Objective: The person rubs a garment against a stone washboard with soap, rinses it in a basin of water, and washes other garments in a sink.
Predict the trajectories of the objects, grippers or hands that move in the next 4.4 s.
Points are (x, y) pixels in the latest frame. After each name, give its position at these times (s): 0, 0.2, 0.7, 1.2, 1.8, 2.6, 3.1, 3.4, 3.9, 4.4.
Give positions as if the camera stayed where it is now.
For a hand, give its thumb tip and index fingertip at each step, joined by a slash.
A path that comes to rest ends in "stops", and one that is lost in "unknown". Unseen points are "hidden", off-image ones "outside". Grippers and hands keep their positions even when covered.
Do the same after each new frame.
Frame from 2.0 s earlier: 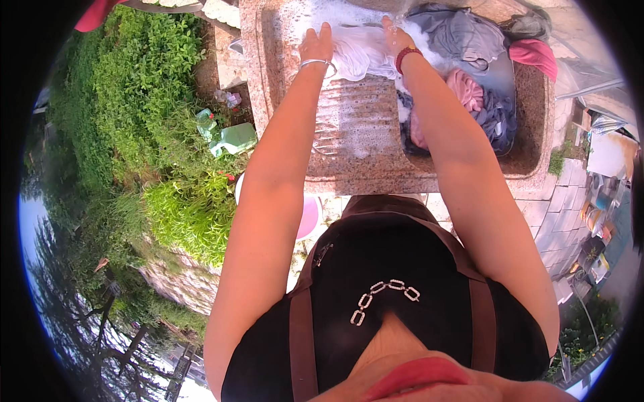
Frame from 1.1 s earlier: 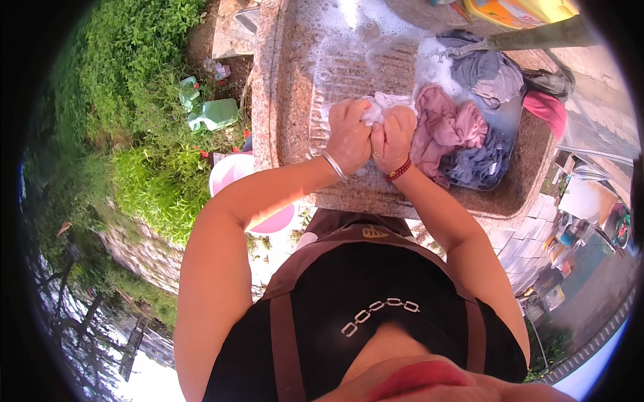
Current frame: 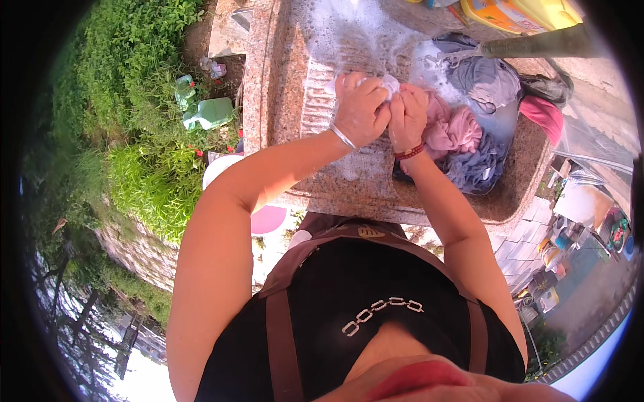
white garment: (386, 88) (374, 90) (375, 93) (375, 103) (377, 95) (386, 62) (379, 77) (377, 83) (379, 75) (367, 101)
left hand: (386, 106)/(384, 99) (390, 65)/(383, 64) (383, 101)/(379, 96) (379, 119)/(383, 108) (383, 112)/(379, 112) (386, 28)/(376, 26) (379, 45)/(373, 43) (374, 76)/(371, 66) (376, 44)/(371, 39) (365, 111)/(364, 102)
right hand: (392, 98)/(391, 97) (387, 62)/(393, 64) (383, 90)/(387, 94) (384, 102)/(383, 101) (383, 104)/(385, 102) (390, 24)/(400, 28) (391, 38)/(394, 47) (381, 64)/(385, 67) (373, 33)/(380, 34) (366, 107)/(368, 102)

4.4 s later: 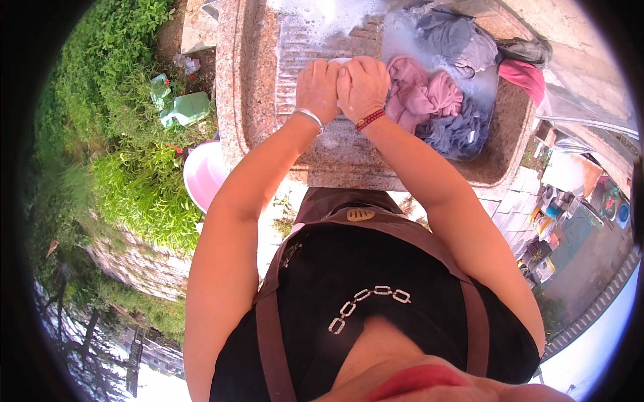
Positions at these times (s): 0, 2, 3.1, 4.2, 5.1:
white garment: (341, 68) (371, 65) (469, 100) (301, 40) (313, 44)
pink plastic basin: (213, 178) (195, 188) (321, 44) (350, 71) (332, 70)
grey garment: (456, 40) (456, 40) (456, 40) (456, 40) (437, 36)
left hand: (340, 80)/(338, 70) (210, 240)/(209, 237) (267, 109)/(247, 110) (214, 8)/outside (459, 152)/(460, 140)
right hand: (341, 73)/(343, 69) (367, 70)/(390, 63) (506, 124)/(485, 101) (451, 104)/(475, 88) (457, 41)/(481, 24)

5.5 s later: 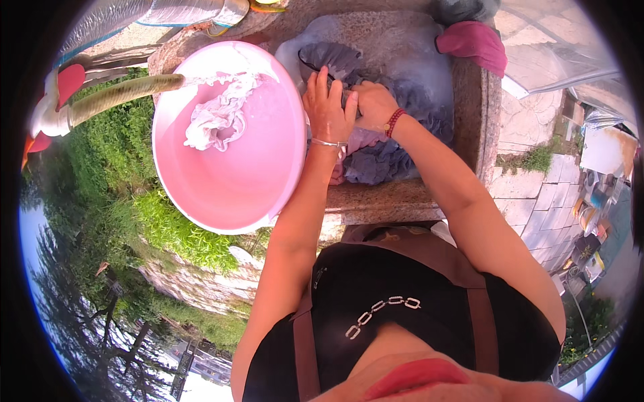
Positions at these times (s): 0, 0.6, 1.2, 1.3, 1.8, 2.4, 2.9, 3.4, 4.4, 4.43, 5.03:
grey garment: (340, 68) (363, 81) (365, 71) (363, 76) (395, 90) (401, 104) (393, 74) (385, 89) (375, 110) (373, 105) (344, 100)
pink garment: (356, 141) (356, 141) (356, 141) (356, 141) (356, 141) (356, 141) (331, 116) (324, 123) stops
left hand: (355, 93)/(339, 82) (366, 99)/(353, 91) (330, 56)/(332, 63) (331, 65)/(331, 70) (370, 90)/(369, 81) (362, 105)/(370, 104) (379, 126)/(372, 115) (379, 115)/(343, 88) (343, 152)/(332, 132) (342, 151)/(328, 128) (350, 157)/(337, 128)
right hand: (352, 118)/(348, 99) (369, 95)/(365, 78) (358, 41)/(362, 40) (371, 49)/(374, 52) (420, 68)/(420, 68) (435, 42)/(430, 34) (362, 52)/(366, 35) (370, 84)/(381, 68) (516, 176)/(517, 171) (510, 171)/(511, 166) (441, 109)/(442, 105)

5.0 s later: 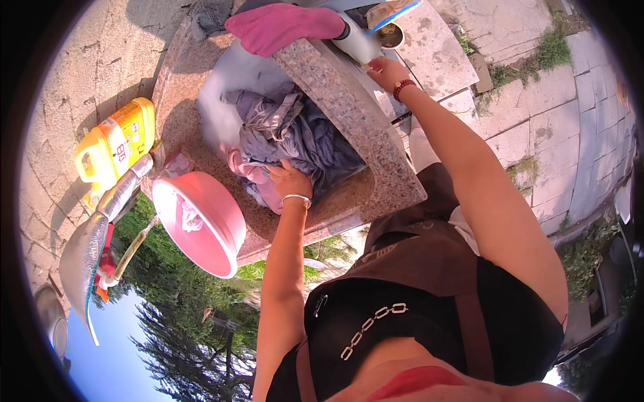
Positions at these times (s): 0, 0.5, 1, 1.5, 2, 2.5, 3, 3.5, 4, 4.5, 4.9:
grey garment: (277, 129) (287, 129) (277, 128) (205, 301) stops
white detergent bottle: (357, 42) (397, 59) (441, 85) (456, 202) (359, 249) (329, 250) (310, 250) (301, 228) (311, 210) (316, 195) (316, 185)
black bottle cap: (340, 28) (382, 31) (432, 41) (439, 133) (251, 289) (234, 251) (229, 248) (172, 239) (182, 247) (188, 238) (189, 234)
left hand: (306, 175)/(279, 160) (301, 172)/(292, 165) (304, 160)/(295, 150) (302, 166)/(286, 140) (271, 296)/(246, 290) (248, 264)/(225, 241) (200, 252)/(197, 222) (144, 244)/(161, 227) (155, 251)/(179, 238) (167, 241)/(185, 231) (171, 238)/(185, 226)
right hand: (369, 72)/(372, 65) (362, 51)/(368, 45) (441, 97)/(446, 90) (464, 241)/(482, 209) (371, 285)/(391, 246) (337, 280)/(356, 245) (316, 281)/(341, 244) (296, 258)/(343, 221) (303, 238)/(361, 208) (307, 221)/(362, 184) (306, 211)/(358, 170)

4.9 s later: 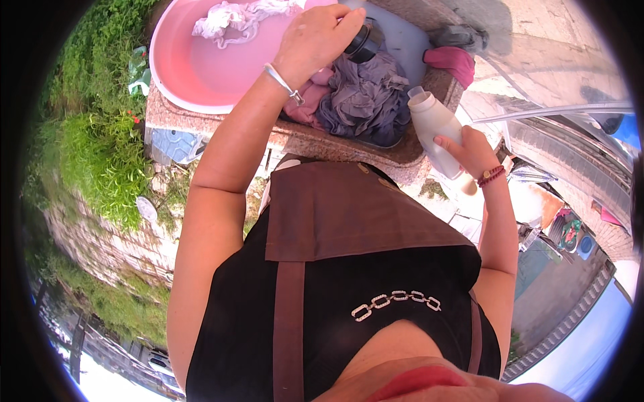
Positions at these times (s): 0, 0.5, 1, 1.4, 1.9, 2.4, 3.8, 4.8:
grey garment: (366, 88) (366, 88) (366, 88) (366, 88) (366, 88) (366, 88) (366, 88) (377, 80)
white detergent bottle: (438, 134) (435, 134) (440, 128) (448, 129) (451, 155) (478, 197) (394, 89) hidden
black bottle cap: (363, 40) (363, 41) (365, 47) (387, 58) (434, 117) (476, 185) hidden hidden
left hand: (354, 14)/(345, 28) (354, 13)/(346, 25) (358, 19)/(350, 31) (389, 29)/(380, 50) (453, 104)/(424, 94) (461, 189)/(475, 190) (365, 165)/(348, 152) (367, 165)/(364, 155)
right hand: (436, 139)/(459, 147) (433, 138)/(457, 148) (439, 131)/(463, 143) (451, 137)/(465, 145) (449, 177)/(464, 173) (470, 216)/(478, 204) (390, 95)/(390, 94) (355, 84)/(377, 63)

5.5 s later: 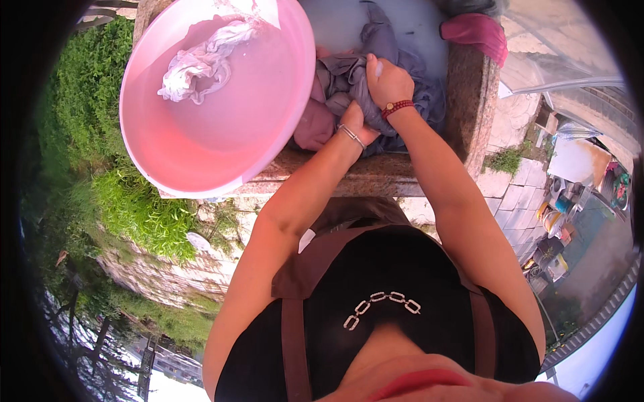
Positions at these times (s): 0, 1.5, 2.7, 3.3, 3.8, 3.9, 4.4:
grey garment: (358, 82) (364, 77) (385, 91) (378, 100) stops
left hand: (364, 88)/(380, 87) (332, 64)/(371, 69) (379, 99)/(371, 95) (329, 111)/(331, 114) (354, 147)/(350, 139) (345, 154)/(343, 144) (189, 94)/(170, 81)
right hand: (364, 63)/(374, 77) (372, 64)/(379, 73) (416, 83)/(424, 87) (393, 23)/(399, 9) (372, 39)/(369, 36) (379, 17)/(388, 17) (250, 43)/(256, 32)

